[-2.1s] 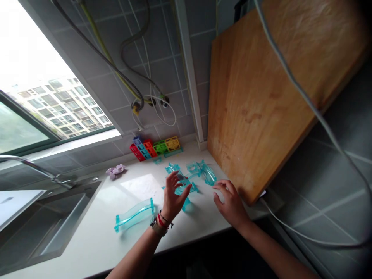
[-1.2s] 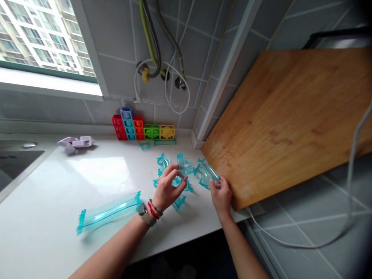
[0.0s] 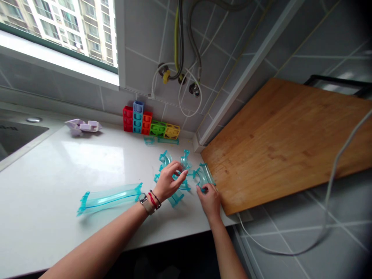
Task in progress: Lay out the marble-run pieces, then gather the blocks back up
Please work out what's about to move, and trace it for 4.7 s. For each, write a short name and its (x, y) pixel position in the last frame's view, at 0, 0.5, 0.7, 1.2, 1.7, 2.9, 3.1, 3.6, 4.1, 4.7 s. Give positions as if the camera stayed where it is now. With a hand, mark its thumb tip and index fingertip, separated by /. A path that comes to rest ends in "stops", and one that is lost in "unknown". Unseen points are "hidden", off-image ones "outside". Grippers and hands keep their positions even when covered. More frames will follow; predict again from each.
curved teal track: (200, 177) (201, 176) (202, 178) (200, 182) (200, 176) (194, 173) (194, 172) (197, 169) (191, 172) (192, 173)
left hand: (187, 172)/(183, 176) (189, 176)/(185, 179) (189, 175)/(186, 178) (190, 176)/(186, 179) (193, 181)/(188, 170) (187, 167)/(196, 174) (186, 165)/(193, 177) (195, 178)/(191, 164) (193, 177)/(189, 161) (194, 180)/(191, 163)
right hand: (199, 187)/(202, 191) (206, 185)/(211, 196) (209, 185)/(210, 194) (210, 186)/(206, 191) (215, 186)/(211, 188) (205, 180)/(207, 166) (204, 179)/(207, 167) (207, 177)/(204, 174) (198, 182)/(197, 181) (197, 184)/(198, 180)

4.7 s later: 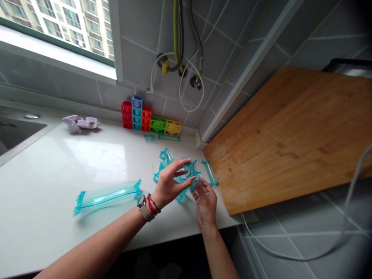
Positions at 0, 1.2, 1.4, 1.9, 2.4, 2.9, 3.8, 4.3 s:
curved teal track: (192, 171) (199, 169) (201, 168) (200, 164) (172, 159) (100, 161) (104, 164) (104, 164)
left hand: (194, 179)/(191, 161) (195, 179)/(190, 163) (195, 178)/(191, 164) (193, 173)/(186, 162) (165, 176)/(154, 161) (94, 172)/(81, 167) (169, 202)/(177, 191) (178, 207)/(171, 202)
right hand: (198, 183)/(199, 179) (204, 184)/(209, 177) (206, 185)/(218, 177) (213, 193)/(214, 187) (204, 193)/(201, 199) (205, 194)/(202, 201) (197, 196)/(200, 184) (195, 194)/(198, 193)

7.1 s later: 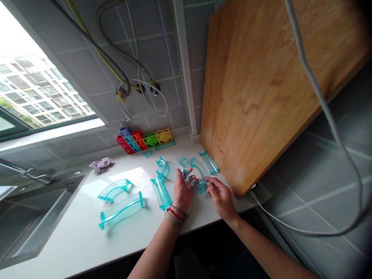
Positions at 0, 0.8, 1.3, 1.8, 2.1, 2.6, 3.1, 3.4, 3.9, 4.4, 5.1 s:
curved teal track: (199, 170) (202, 172) (199, 183) (202, 187) (204, 185) (200, 188) (199, 189) (191, 183) (190, 185) (189, 186) (194, 178)
small teal track connector: (189, 179) (196, 187) (195, 187) (193, 186) (187, 180) (197, 179) (196, 180) hidden hidden hidden hidden
left hand: (179, 169)/(188, 171) (194, 172)/(192, 165) unknown
right hand: (208, 184)/(203, 179) (203, 186)/(208, 190) (209, 191)/(198, 177) (204, 196)/(197, 182) (204, 183)/(203, 180) (200, 187)/(197, 182) (199, 189)/(197, 181) (197, 201)/(197, 180) (198, 203)/(196, 185) (198, 204)/(194, 185) (206, 188)/(202, 176)

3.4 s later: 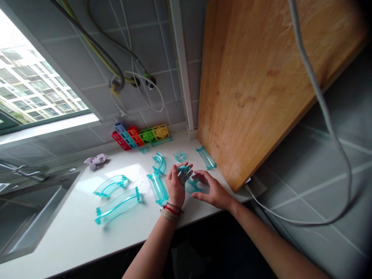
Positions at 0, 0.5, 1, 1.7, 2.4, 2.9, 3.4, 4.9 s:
curved teal track: (187, 177) (186, 180) (185, 181) (190, 173) (202, 183) (102, 176) (107, 168) (137, 174)
left hand: (176, 166)/(183, 167) (172, 166)/(179, 167) (174, 165)/(183, 165) (173, 165)/(183, 161) (198, 195)/(195, 187) (102, 199)/(96, 190) (112, 177)/(105, 168) (133, 184)/(133, 172)
right hand: (193, 195)/(193, 175) (194, 197)/(193, 180) (194, 199)/(190, 180) (202, 182)/(198, 171) (218, 165)/(205, 170) (208, 174)/(201, 176) (206, 176)/(201, 176) (205, 176)/(200, 177)

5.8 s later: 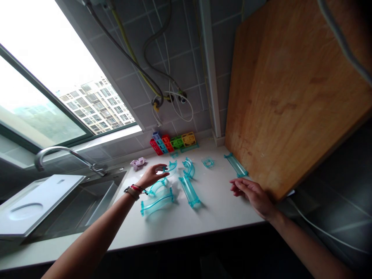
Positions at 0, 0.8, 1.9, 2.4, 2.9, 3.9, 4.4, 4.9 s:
curved teal track: (157, 185) (157, 185) (153, 185) (152, 177) stops
curved teal track: (168, 169) (151, 175) (159, 173) (164, 166) (168, 169) stops
left hand: (169, 174)/(168, 167) (137, 196)/(149, 187) (149, 190)/(150, 176) (150, 184)/(148, 177) (152, 185)/(150, 182) (136, 179)/(138, 174) (129, 179)/(133, 175) (152, 212)/(154, 194)
right hand: (237, 183)/(231, 183) (225, 193)/(220, 192) (166, 176)/(167, 166) (167, 169)/(170, 165) (168, 173)/(173, 168) (162, 177)/(161, 170) (209, 201)/(210, 200) (204, 205)/(205, 205)

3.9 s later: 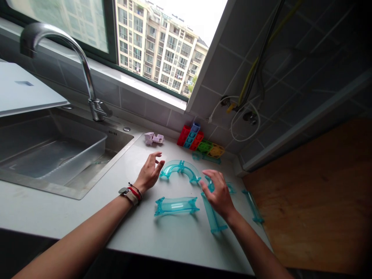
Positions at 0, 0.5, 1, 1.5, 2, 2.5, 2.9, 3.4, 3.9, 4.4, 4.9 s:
long wavy teal track: (176, 206) (176, 206) (176, 206) (173, 200) (185, 183) (194, 192) (253, 231) (257, 201) (239, 185) (241, 187) (241, 189)
left hand: (164, 162)/(162, 154) (154, 156)/(155, 152) (179, 218)/(186, 197) (172, 207)/(177, 195) (187, 187)/(188, 176) (200, 202)/(198, 184) (265, 252)/(268, 236) (254, 267)/(268, 273) (243, 260)/(253, 264) stops
right hand: (203, 183)/(202, 173) (241, 237)/(234, 232) (239, 239)/(232, 237) (238, 242)/(232, 240) (239, 241)/(232, 240) (242, 241)/(235, 239) (268, 241)/(254, 230) (265, 195)/(263, 195) (242, 177)/(243, 177) (242, 182)/(243, 182) (246, 196)/(247, 196)

